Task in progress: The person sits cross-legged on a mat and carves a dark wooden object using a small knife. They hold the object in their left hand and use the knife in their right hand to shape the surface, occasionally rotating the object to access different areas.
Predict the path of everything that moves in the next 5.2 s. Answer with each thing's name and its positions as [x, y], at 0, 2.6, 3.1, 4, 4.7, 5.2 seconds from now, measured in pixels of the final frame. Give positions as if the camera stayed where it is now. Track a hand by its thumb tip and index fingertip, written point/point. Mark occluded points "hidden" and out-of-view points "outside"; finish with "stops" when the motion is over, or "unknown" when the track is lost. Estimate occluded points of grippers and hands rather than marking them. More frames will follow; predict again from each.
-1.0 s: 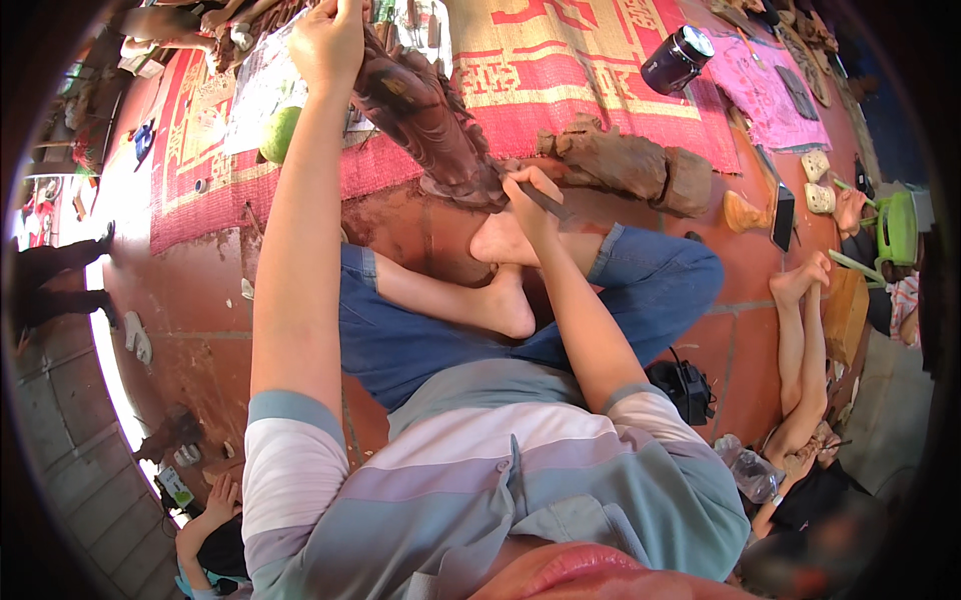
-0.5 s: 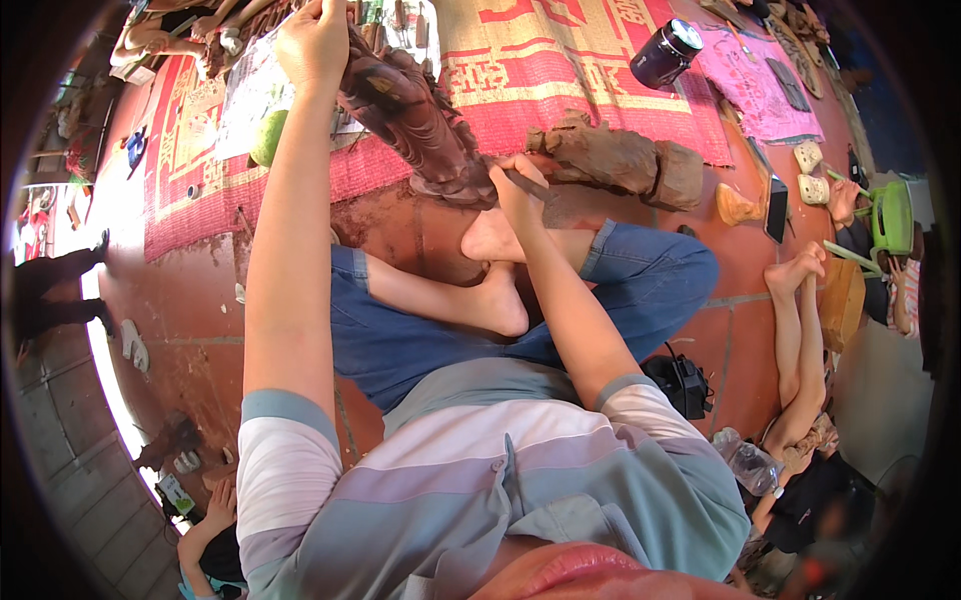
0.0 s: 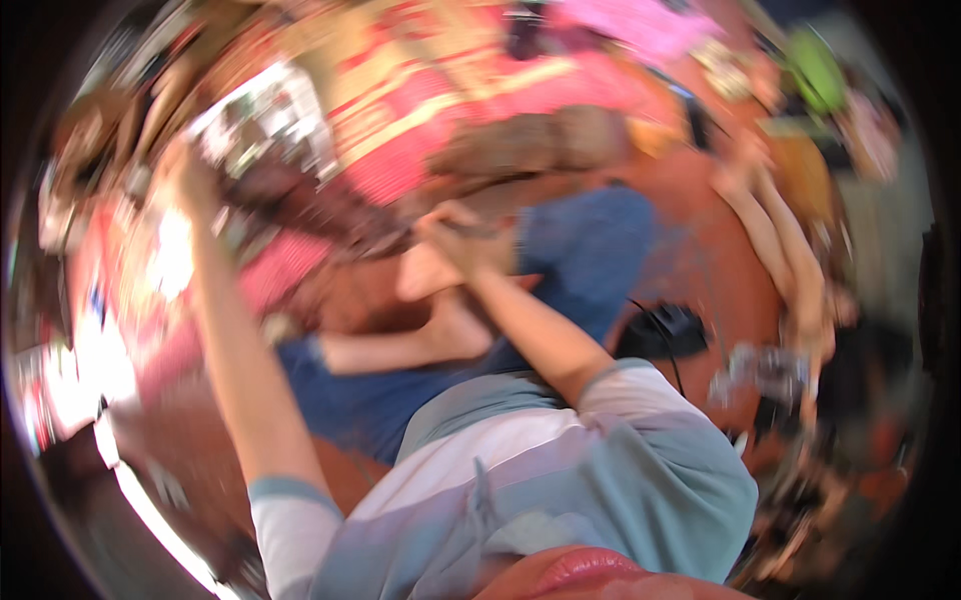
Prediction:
dark carved wooden statue: [308, 202] [288, 231] [284, 226] [286, 224] [280, 230] [288, 226]
flat metal carving knife: [466, 229] [467, 221] [414, 206] [415, 218] [436, 221] [429, 204]
left hand: [188, 136]/[203, 141] [174, 170]/[191, 168] [178, 164]/[194, 164] [185, 152]/[204, 161] stops
right hand: [422, 222]/[427, 228] [419, 222]/[427, 222] [391, 217]/[399, 213] [393, 224]/[402, 223] [405, 222]/[414, 221] [407, 216]/[415, 215]

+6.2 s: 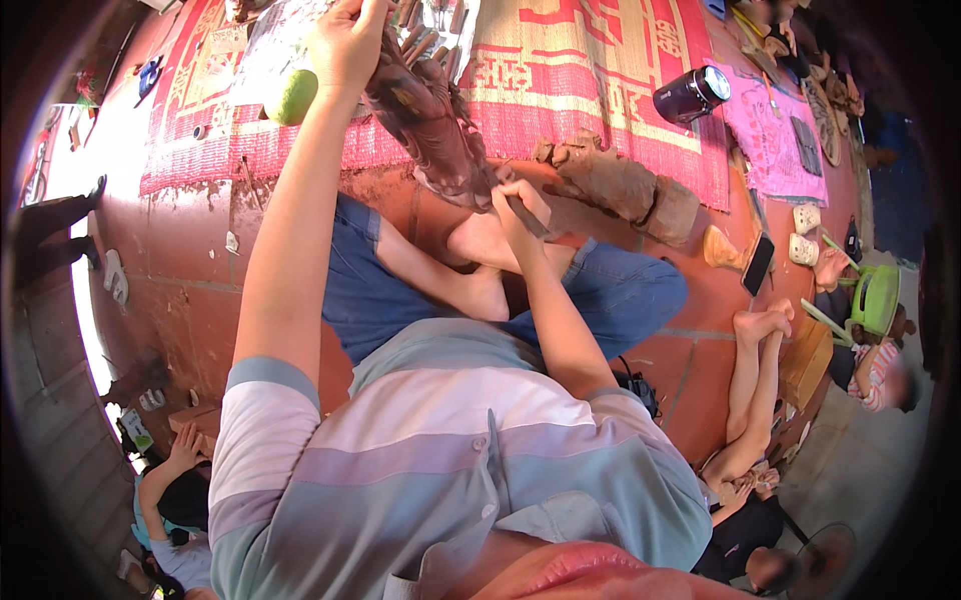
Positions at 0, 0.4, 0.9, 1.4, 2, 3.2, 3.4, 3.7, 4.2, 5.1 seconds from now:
flat metal carving knife: [522, 213] [535, 206] [535, 213] [514, 215] [528, 202] [531, 179] [519, 171] [524, 166] [533, 189] [525, 198]
left hand: outside/[391, 7] outside/[393, 4] outside/[391, 5] outside outside/[391, 1] outside/[411, 12] outside/[402, 4] outside/[405, 6] outside/[409, 14] outside
right hand: [499, 192]/[504, 193] [505, 186]/[509, 190] [508, 191]/[512, 196] [491, 185]/[496, 187] [505, 187]/[508, 181] [510, 169]/[514, 168] [502, 164]/[506, 164] [503, 162]/[508, 162] [504, 175]/[505, 173] [495, 179]/[498, 173]

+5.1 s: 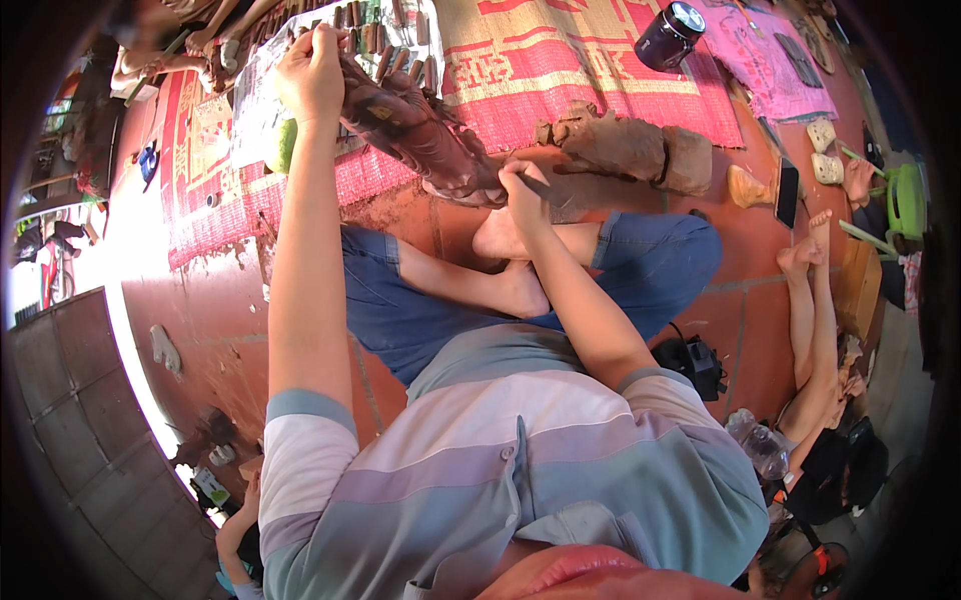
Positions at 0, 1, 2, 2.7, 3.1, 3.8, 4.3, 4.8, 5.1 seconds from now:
dark carved wooden statue: [417, 135] [409, 132] [418, 134] [427, 135] [425, 136] [421, 135] [397, 155] [371, 190] [372, 183]
flat metal carving knife: [536, 186] [518, 191] [530, 182] [529, 190] [537, 177] [536, 174] [601, 220] [586, 214] [589, 216]
left hand: [323, 27]/[340, 34] [316, 35]/[336, 39] [330, 27]/[344, 34] [335, 21]/[353, 36] [333, 20]/[353, 36] [328, 28]/[340, 37] [274, 85]/[297, 87] [240, 141]/[262, 141] [237, 123]/[270, 124]
right hand: [501, 174]/[503, 168] [494, 177]/[491, 175] [501, 171]/[497, 167] [501, 176]/[499, 171] [503, 168]/[502, 163] [504, 166]/[503, 162] [570, 198]/[569, 190] [559, 198]/[557, 190] [559, 202]/[557, 193]

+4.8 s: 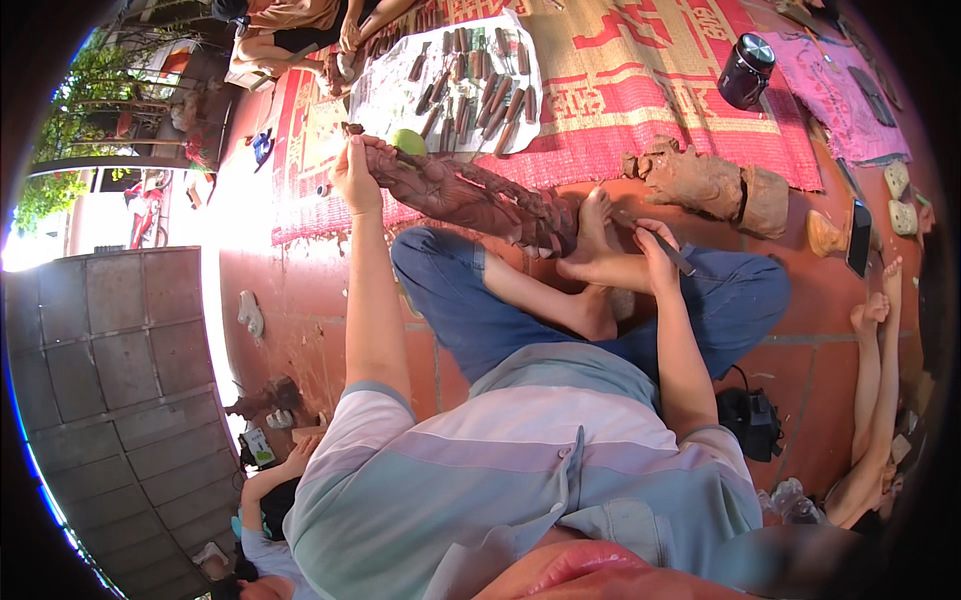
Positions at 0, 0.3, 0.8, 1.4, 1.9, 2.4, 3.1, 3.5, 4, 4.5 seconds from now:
dark carved wooden statue: [466, 198] [465, 190] [514, 190] [508, 187] [508, 187] [503, 181] [481, 200] stops
flat metal carving knife: [664, 247] [666, 249] [665, 248] [670, 243] [626, 220] [568, 244] [571, 214] [575, 202] [560, 201] [576, 212]
left hand: [353, 139]/[373, 142] [351, 123]/[380, 128] [494, 136]/[507, 144] [522, 296]/[518, 267] [398, 126]/[386, 98] [496, 109]/[489, 92] [433, 130]/[421, 125] [428, 125]/[419, 124] [424, 129]/[414, 126] [423, 131]/[414, 128]
right hand: [639, 229]/[639, 221] [639, 232]/[638, 224] [638, 232]/[638, 224] [648, 225]/[640, 218] [577, 202]/[586, 193] [538, 205]/[536, 202] [518, 199]/[518, 201] [524, 192]/[529, 190] [516, 192]/[520, 192] [528, 201]/[530, 197]

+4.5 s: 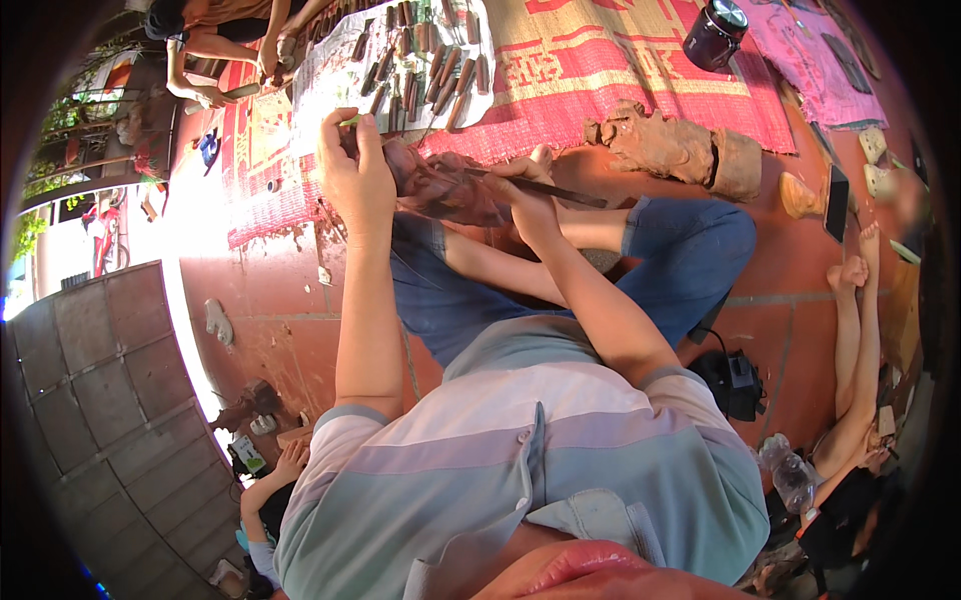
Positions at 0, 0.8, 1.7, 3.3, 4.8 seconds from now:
dark carved wooden statue: [432, 184] [428, 184] [444, 177] [444, 177] [546, 154]
flat metal carving knife: [538, 187] [529, 182] [650, 188] [708, 267] [726, 272]
left hand: [364, 120]/[354, 117] [365, 120]/[355, 117] [419, 273]/[381, 259] [423, 177]/[338, 169] [567, 106]/[533, 65]
right hand: [485, 181]/[487, 176] [480, 177]/[484, 173] [611, 176]/[616, 169] [681, 229]/[684, 229] [711, 237]/[712, 234]

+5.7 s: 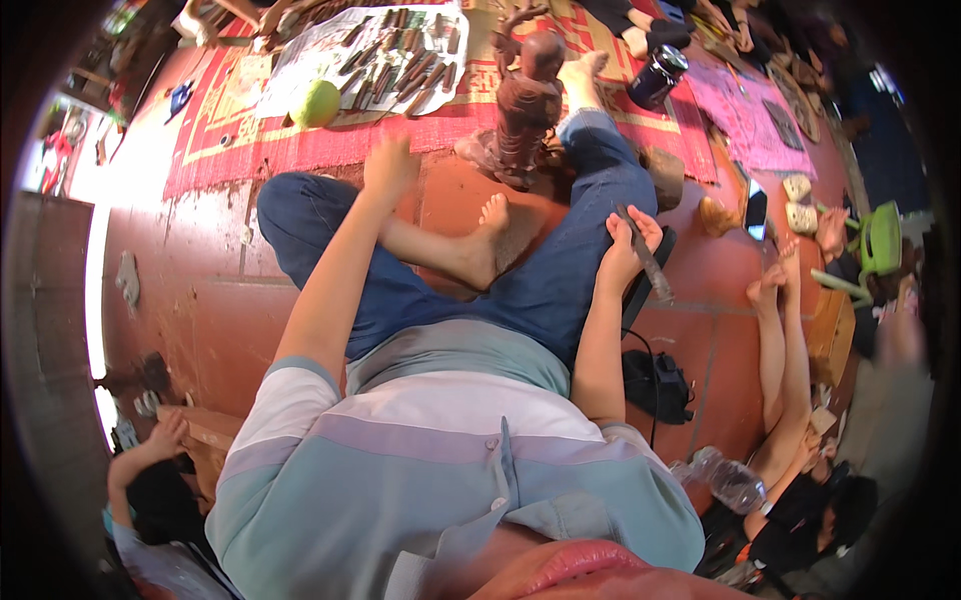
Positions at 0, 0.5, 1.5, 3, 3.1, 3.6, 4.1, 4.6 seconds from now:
dark carved wooden statue: [524, 109] [524, 109] [521, 140] [514, 131] stops
flat metal carving knife: [643, 252] [657, 238] [649, 220] [530, 241] [512, 243] [531, 241] [506, 234] [501, 228]
left hand: [423, 156]/[410, 141] [450, 241]/[438, 206] [564, 157]/[513, 121] [488, 248]/[495, 265] [481, 225]/[499, 244] [476, 230]/[481, 222] [484, 225]/[488, 225] [492, 203]/[507, 205]
right hand: [625, 219]/[639, 215] [628, 202]/[635, 207] [626, 200]/[622, 204] [516, 238]/[519, 248] [501, 245]/[503, 253] [512, 228]/[503, 226] [496, 232]/[500, 222] [487, 211]/[490, 205]

